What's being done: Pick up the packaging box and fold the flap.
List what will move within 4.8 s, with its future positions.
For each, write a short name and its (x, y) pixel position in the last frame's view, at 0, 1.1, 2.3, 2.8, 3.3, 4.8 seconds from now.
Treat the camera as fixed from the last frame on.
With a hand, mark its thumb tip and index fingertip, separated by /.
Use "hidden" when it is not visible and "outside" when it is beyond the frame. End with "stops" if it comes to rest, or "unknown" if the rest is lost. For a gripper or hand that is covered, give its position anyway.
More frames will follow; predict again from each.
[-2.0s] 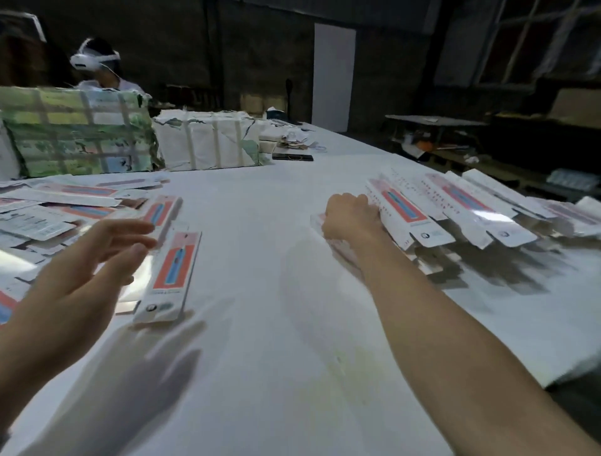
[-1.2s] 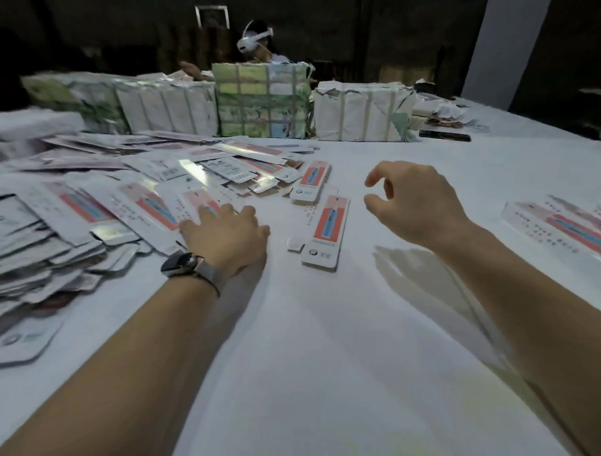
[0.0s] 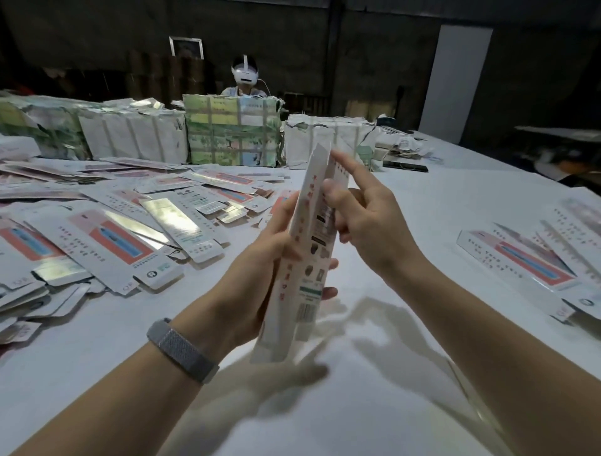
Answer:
toothbrush packaging box: (302, 256) (302, 258) (304, 259) (318, 278) (330, 293) (335, 301)
left hand: (307, 253)/(329, 192) (292, 197)/(338, 234) (291, 211)/(275, 151) (300, 224)/(295, 176) (309, 235)/(298, 187) (318, 242)/(315, 186)
right hand: (327, 179)/(328, 146) (325, 160)/(325, 160) (314, 187)/(313, 148) (325, 201)/(315, 174) (332, 206)/(328, 174) (332, 178)/(320, 194)

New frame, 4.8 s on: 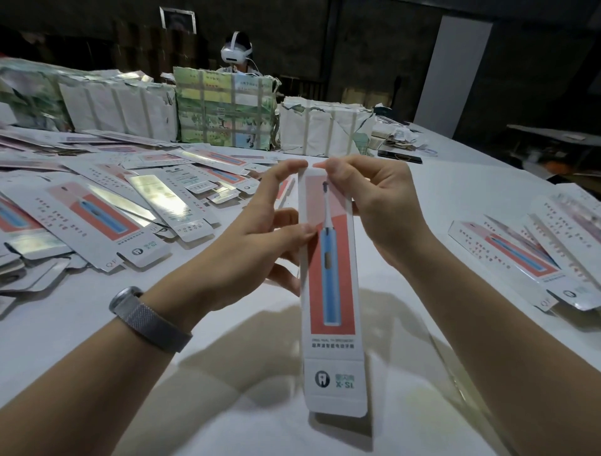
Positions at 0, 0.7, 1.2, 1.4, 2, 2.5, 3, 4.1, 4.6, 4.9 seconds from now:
toothbrush packaging box: (331, 282) (399, 229) (483, 258) (492, 259) stops
toothbrush packaging box: (286, 255) (286, 255) (286, 255) (286, 255) (301, 242) (336, 185) (304, 212) (301, 230) (307, 236) (306, 239)
left hand: (313, 222)/(313, 164) (316, 239)/(313, 156) (294, 219)/(297, 196) (300, 234)/(305, 215) (312, 261)/(289, 261) (302, 232)/(311, 217) (298, 228)/(303, 153) (320, 197)/(324, 155) (349, 217)/(323, 175) (319, 211)/(299, 177)
right hand: (331, 157)/(317, 173) (364, 209)/(370, 182) (466, 231)/(465, 222) (435, 217)/(437, 200) (317, 213)/(312, 205) (355, 157)/(384, 134) (312, 178)/(320, 137) (318, 158)/(320, 131) (339, 130)/(329, 140) (320, 157)/(322, 122)

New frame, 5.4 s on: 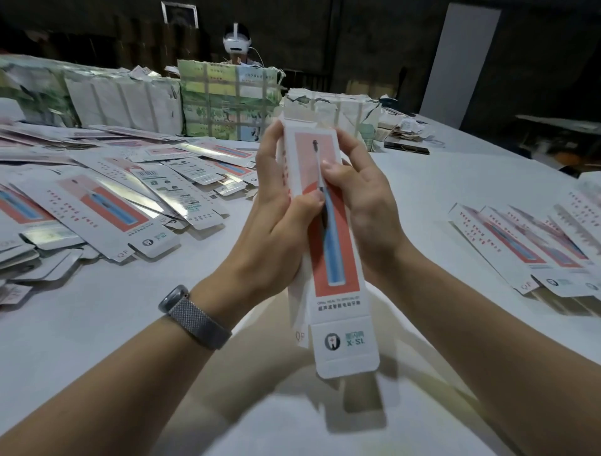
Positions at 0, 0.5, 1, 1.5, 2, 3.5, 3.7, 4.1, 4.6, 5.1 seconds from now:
toothbrush packaging box: (327, 244) (315, 262) (323, 271) (322, 280) (313, 286) (452, 254) (459, 252) hidden hidden hidden
toothbrush packaging box: (180, 196) (180, 196) (180, 196) (180, 196) (180, 196) (180, 196) (180, 196) (180, 196) (184, 194) (212, 185)
left hand: (316, 186)/(285, 111) (322, 176)/(302, 148) (318, 177)/(309, 156) (324, 186)/(315, 149) (331, 195)/(328, 148) (304, 188)/(318, 172) (304, 192)/(321, 185) (259, 221)/(252, 195) (234, 222)/(214, 227) (238, 225)/(214, 165)
right hand: (322, 157)/(318, 129) (322, 166)/(323, 151) (322, 165)/(330, 143) (325, 160)/(317, 164) (337, 167)/(329, 176) (436, 227)/(443, 219) (453, 221)/(451, 206) (368, 196)/(367, 185) (331, 213)/(326, 207) (325, 209)/(318, 205)

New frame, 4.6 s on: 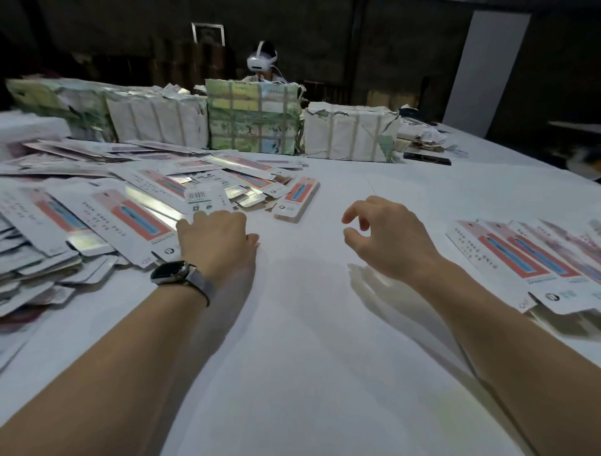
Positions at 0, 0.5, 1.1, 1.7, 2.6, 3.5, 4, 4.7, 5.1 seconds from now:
toothbrush packaging box: (208, 205) (234, 197) (336, 213) (337, 222) (332, 232) (323, 246) (330, 257) (333, 278) (337, 281)
left hand: (254, 232)/(235, 237) (258, 236)/(237, 179) (364, 249)/(335, 194) (368, 247)/(342, 187) (336, 217)/(333, 165) (330, 203)/(296, 132) (317, 184)/(308, 140) (320, 194)/(324, 163) (337, 205)/(324, 150)
right hand: (347, 225)/(342, 219) (341, 221)/(334, 218) (348, 182)/(363, 127) (342, 180)/(359, 130) (322, 184)/(376, 120) (348, 172)/(336, 138) (340, 175)/(344, 131) (338, 191)/(329, 177) (352, 204)/(350, 148)

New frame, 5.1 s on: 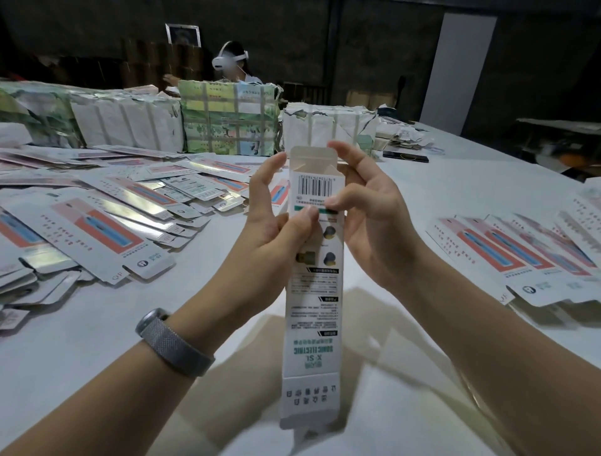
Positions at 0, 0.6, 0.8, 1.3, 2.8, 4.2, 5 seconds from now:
toothbrush packaging box: (315, 287) (317, 306) (326, 310) (321, 311) (327, 308) (600, 256) (544, 248)
toothbrush packaging box: (96, 235) (96, 235) (96, 235) (96, 235) (96, 235) hidden (110, 230)
left hand: (311, 208)/(295, 151) (331, 215)/(318, 176) (329, 224)/(316, 170) (345, 243)/(318, 165) (318, 220)/(307, 183) (269, 198)/(280, 189) (172, 251)/(176, 222)
right hand: (328, 206)/(323, 148) (321, 178)/(319, 174) (320, 188)/(313, 189) (328, 184)/(318, 187) (327, 197)/(303, 186) (504, 227)/(509, 224) (321, 236)/(311, 222)

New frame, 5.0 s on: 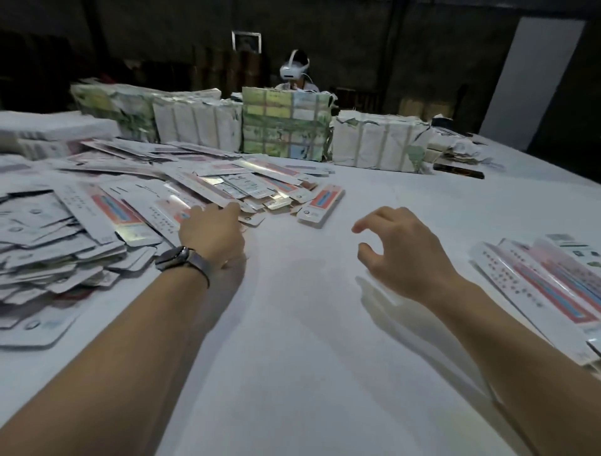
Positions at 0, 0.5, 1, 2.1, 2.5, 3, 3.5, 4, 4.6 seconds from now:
toothbrush packaging box: (178, 216) (245, 203) (345, 247) (347, 250) (356, 256) (355, 253) (351, 260) (353, 267) (354, 285)
left hand: (227, 240)/(233, 216) (246, 224)/(271, 176) (342, 258)/(372, 188) (342, 194)/(386, 219) (406, 245)/(387, 223) (342, 201)/(361, 206) (334, 191)/(329, 162) (335, 201)/(341, 175) (348, 217)/(359, 190)
right hand: (363, 242)/(354, 228) (363, 236)/(355, 223) (365, 195)/(371, 155) (369, 183)/(369, 154) (377, 166)/(383, 167) (364, 187)/(355, 154) (361, 201)/(361, 161) (368, 217)/(361, 170) (370, 215)/(371, 201)

